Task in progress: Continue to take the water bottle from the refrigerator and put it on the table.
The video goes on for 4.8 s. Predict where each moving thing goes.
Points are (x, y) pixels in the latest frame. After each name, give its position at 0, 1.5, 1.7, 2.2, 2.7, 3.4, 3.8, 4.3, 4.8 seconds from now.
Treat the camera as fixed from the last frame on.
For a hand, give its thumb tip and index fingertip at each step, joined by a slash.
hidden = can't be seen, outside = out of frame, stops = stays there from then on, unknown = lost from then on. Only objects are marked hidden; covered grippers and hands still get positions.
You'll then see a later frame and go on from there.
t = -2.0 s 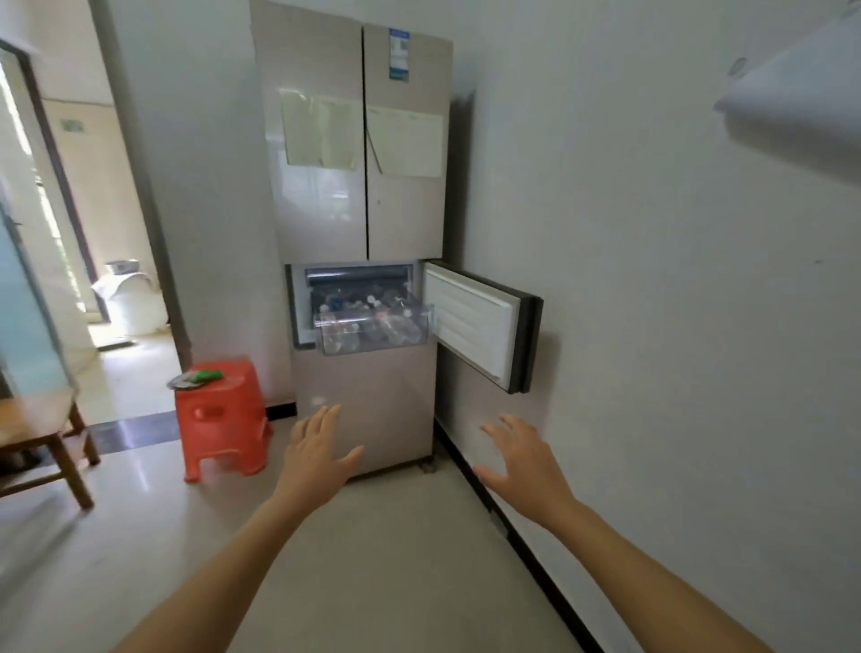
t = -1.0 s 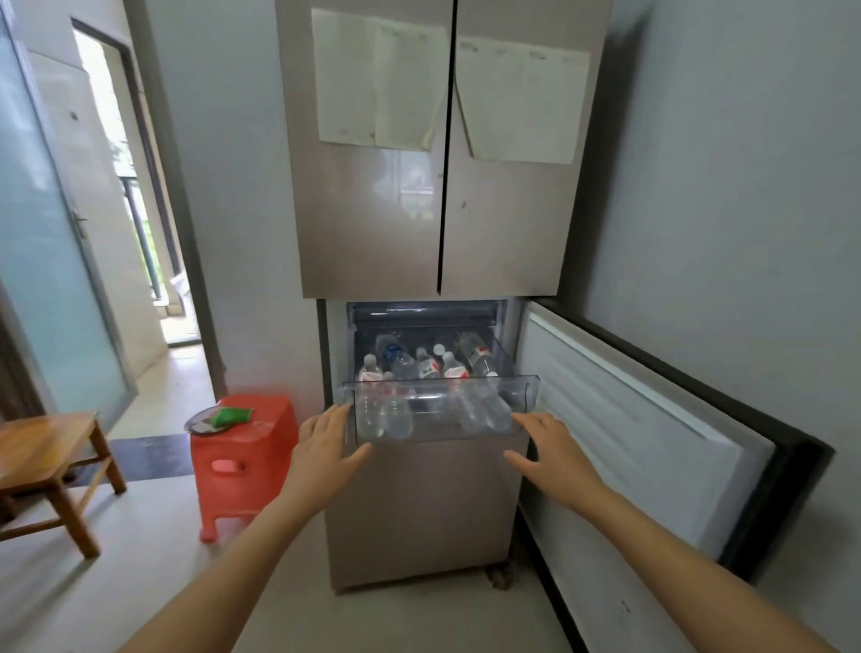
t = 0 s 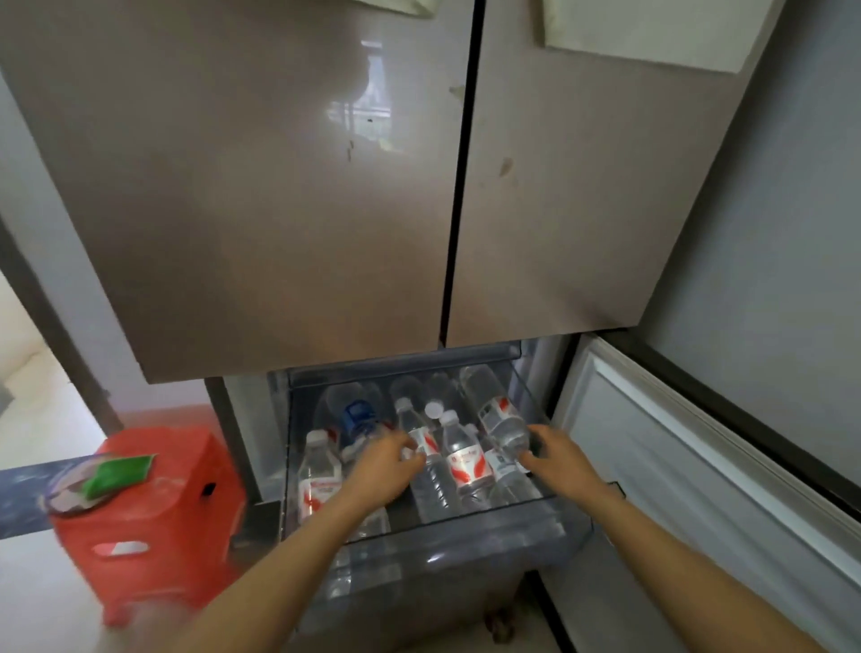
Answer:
clear water bottle with red label: (468, 467) (475, 463) (482, 452) (495, 437) (473, 427) (465, 431) (477, 388) (481, 411) (560, 579)
clear water bottle with red label: (495, 409) (501, 420) (514, 424) (565, 438) (531, 429) (523, 436) (552, 373) (616, 425) (699, 548)
left hand: (424, 451)/(419, 446) (491, 447)/(441, 419) (502, 448)/(451, 400) (514, 444)/(486, 365) (489, 431)/(463, 355) (478, 436)/(463, 373) (495, 390)/(479, 318) (497, 399)/(482, 319) (573, 556)/(541, 459)
right hand: (518, 458)/(521, 435) (530, 466)/(526, 420) (547, 449)/(536, 420) (552, 381)/(565, 384) (528, 375)/(542, 376) (508, 399)/(519, 389) (542, 326)/(551, 309) (611, 366)/(614, 339) (707, 497)/(693, 443)

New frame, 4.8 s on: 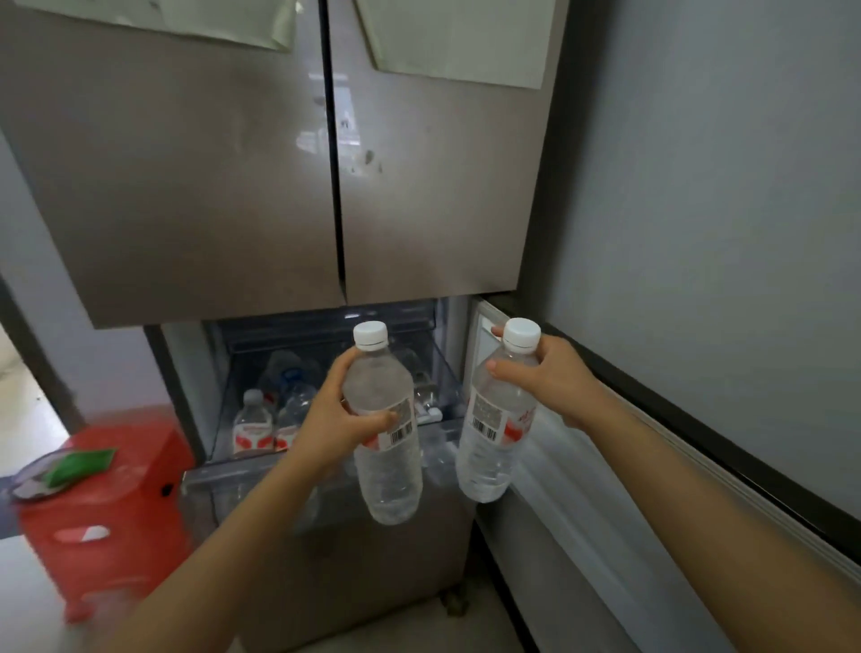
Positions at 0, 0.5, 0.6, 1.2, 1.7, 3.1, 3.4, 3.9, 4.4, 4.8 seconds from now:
clear water bottle with red label: (382, 424) outside outside hidden hidden hidden hidden hidden hidden hidden
clear water bottle with red label: (498, 413) (483, 621) outside hidden hidden hidden hidden hidden hidden hidden
left hand: (398, 415)/(374, 347) outside/(264, 579) outside/(189, 642) unknown
right hand: (483, 364)/(487, 337) (445, 558)/(440, 515) (404, 610)/(402, 553) unknown

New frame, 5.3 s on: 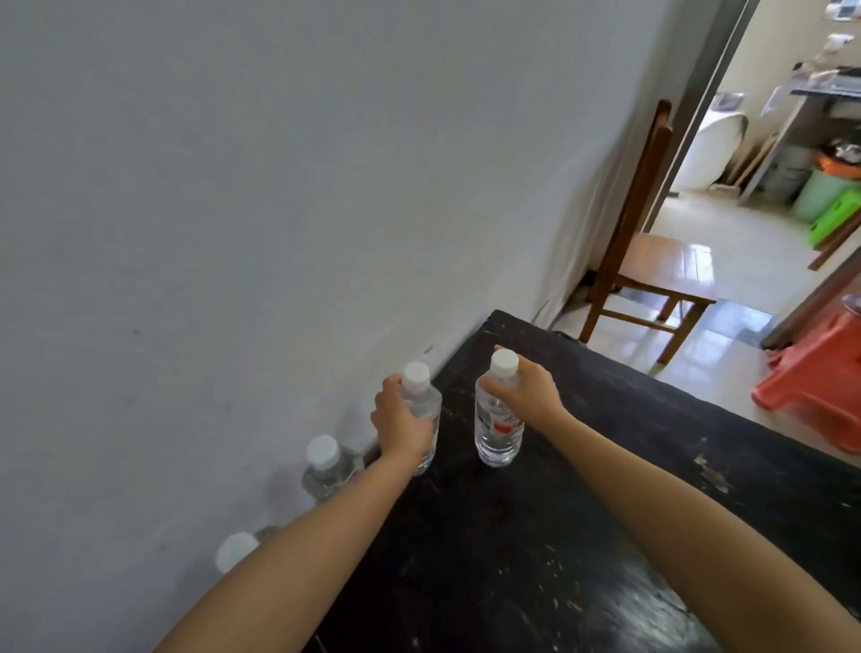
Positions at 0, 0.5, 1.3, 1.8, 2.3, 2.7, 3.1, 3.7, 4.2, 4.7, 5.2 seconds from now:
clear water bottle with red label: (421, 420) (401, 429) (398, 417) (397, 420) (393, 430) (393, 430) (393, 430) (393, 430) hidden hidden hidden
clear water bottle with red label: (499, 411) (456, 378) (435, 376) (440, 378) (441, 381) (441, 381) (441, 381) (441, 381) hidden hidden hidden
left hand: (434, 403)/(404, 378) (413, 407)/(384, 395) (408, 398)/(383, 388) (411, 424)/(349, 400) (446, 470)/(382, 436) (461, 499)/(403, 449) (506, 572)/(496, 519) outside unknown
right hand: (480, 378)/(497, 346) (435, 356)/(437, 327) (419, 352)/(441, 334) (422, 351)/(438, 336) (457, 378)/(487, 349) (546, 427)/(559, 396) (677, 578)/(689, 521) unknown

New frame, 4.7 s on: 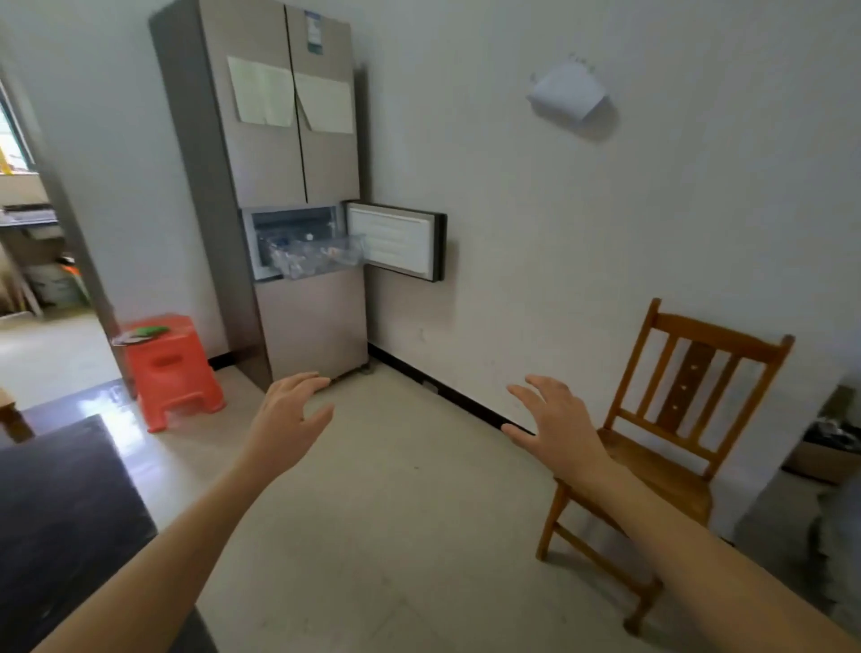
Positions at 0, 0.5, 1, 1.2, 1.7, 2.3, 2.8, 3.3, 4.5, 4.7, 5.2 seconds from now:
clear water bottle with red label: hidden hidden hidden hidden hidden (307, 235) (307, 235) (307, 235) (310, 236) (314, 233) (327, 227)
clear water bottle with red label: hidden hidden hidden hidden (338, 259) (338, 259) (338, 259) (338, 259) (338, 256) (339, 249) (342, 225)
left hand: (325, 407)/(324, 380) (344, 307)/(339, 295) (364, 269)/(359, 261) (351, 255)/(346, 249) (303, 232)/(297, 228) (312, 217)/(307, 213) (311, 225)/(307, 224) (314, 237)/(311, 238) (316, 235)/(308, 232) (316, 232)/(311, 230) (322, 219)/(318, 218)
right hand: (500, 423)/(509, 384) (472, 303)/(474, 283) (452, 263)/(451, 250) (422, 252)/(419, 237) (364, 232)/(361, 220) (355, 218)/(353, 208) (341, 227)/(339, 223) (336, 249)/(337, 249) (334, 253)/(334, 249) (339, 248)/(335, 247) (341, 225)/(340, 216)

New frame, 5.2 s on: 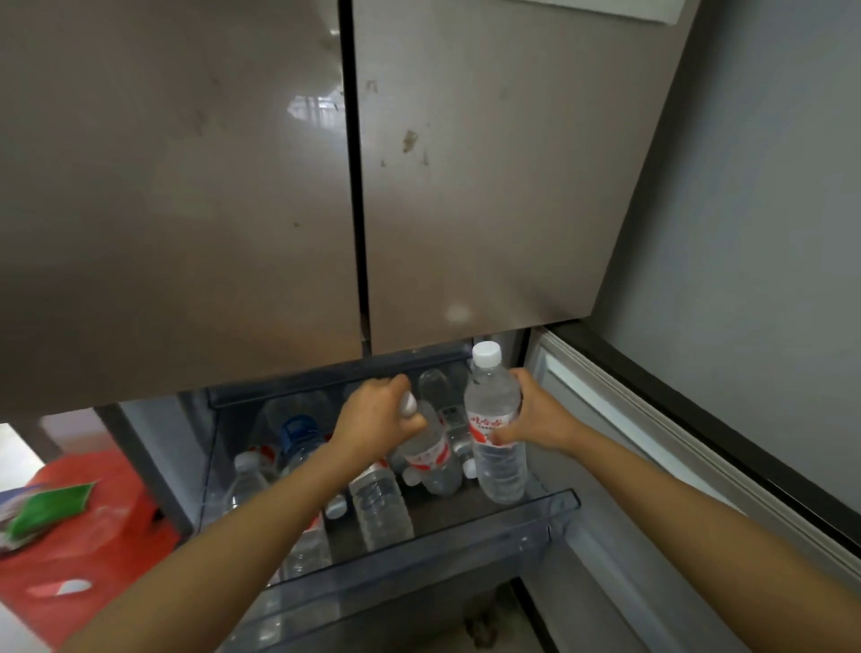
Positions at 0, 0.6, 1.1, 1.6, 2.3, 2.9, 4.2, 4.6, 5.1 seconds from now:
clear water bottle with red label: (428, 447) (390, 457) (317, 579) hidden hidden hidden hidden hidden hidden
clear water bottle with red label: (495, 425) (507, 420) (539, 526) outside hidden hidden hidden hidden hidden
left hand: (418, 412)/(403, 400) (406, 387)/(397, 355) (330, 452)/(293, 422) unknown
right hand: (486, 440)/(496, 381) (493, 432)/(514, 362) (525, 559)/(528, 434) outside unknown

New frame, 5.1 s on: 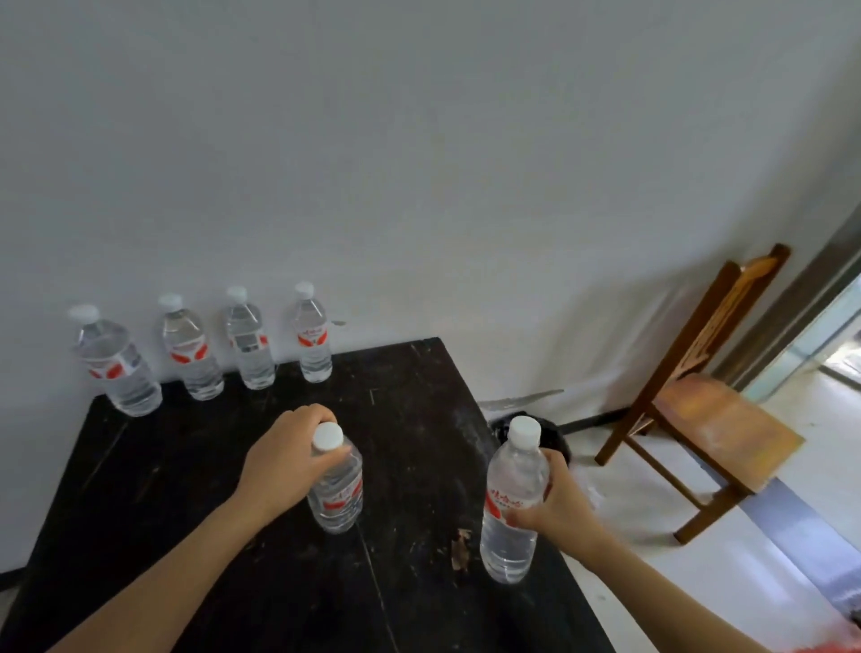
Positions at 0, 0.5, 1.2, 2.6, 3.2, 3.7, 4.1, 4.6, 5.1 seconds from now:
clear water bottle with red label: (334, 482) (350, 438) (364, 390) (370, 323) (372, 324) (370, 327) (370, 327) (370, 327) hidden
clear water bottle with red label: (514, 502) (487, 408) (466, 382) (421, 316) (414, 315) (414, 315) (414, 315) (414, 315) hidden
left hand: (350, 446)/(337, 429) (359, 401)/(348, 390) (372, 353)/(361, 341) (377, 291)/(373, 282) (375, 288)/(371, 275) (379, 335)/(362, 287) (356, 362)/(334, 303) (453, 429)/(431, 340) unknown
right hand: (493, 514)/(523, 452) (474, 414)/(492, 378) (453, 387)/(469, 358) (407, 313)/(431, 300) (403, 337)/(439, 307) (493, 337)/(500, 286) (520, 363)/(513, 326) (642, 582)/(670, 501) unknown

